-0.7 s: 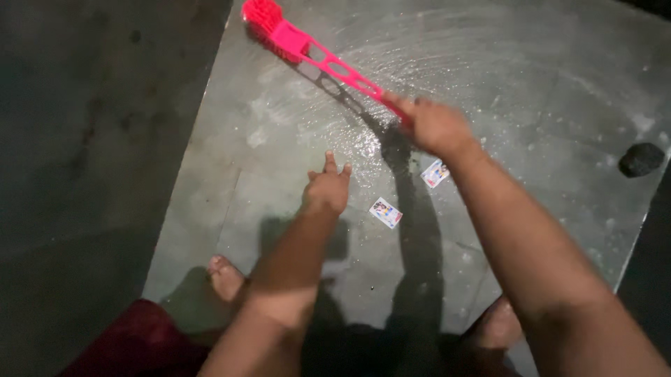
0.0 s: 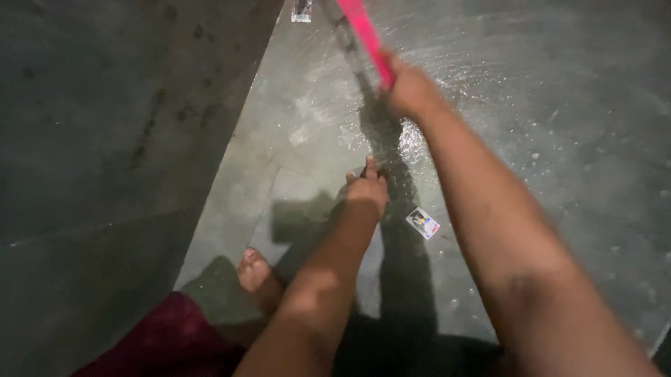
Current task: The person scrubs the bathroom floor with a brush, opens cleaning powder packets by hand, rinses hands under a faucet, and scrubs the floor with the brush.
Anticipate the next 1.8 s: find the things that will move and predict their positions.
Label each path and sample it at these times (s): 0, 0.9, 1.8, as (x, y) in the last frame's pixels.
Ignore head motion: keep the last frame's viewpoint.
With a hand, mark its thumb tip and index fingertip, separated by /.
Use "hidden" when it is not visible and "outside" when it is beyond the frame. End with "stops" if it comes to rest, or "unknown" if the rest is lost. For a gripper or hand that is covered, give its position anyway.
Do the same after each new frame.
pink long-handled scrub brush: (362, 26) (355, 97) outside
right hand: (382, 89)/(384, 47) (440, 169)/(432, 141) (566, 235)/(607, 226)

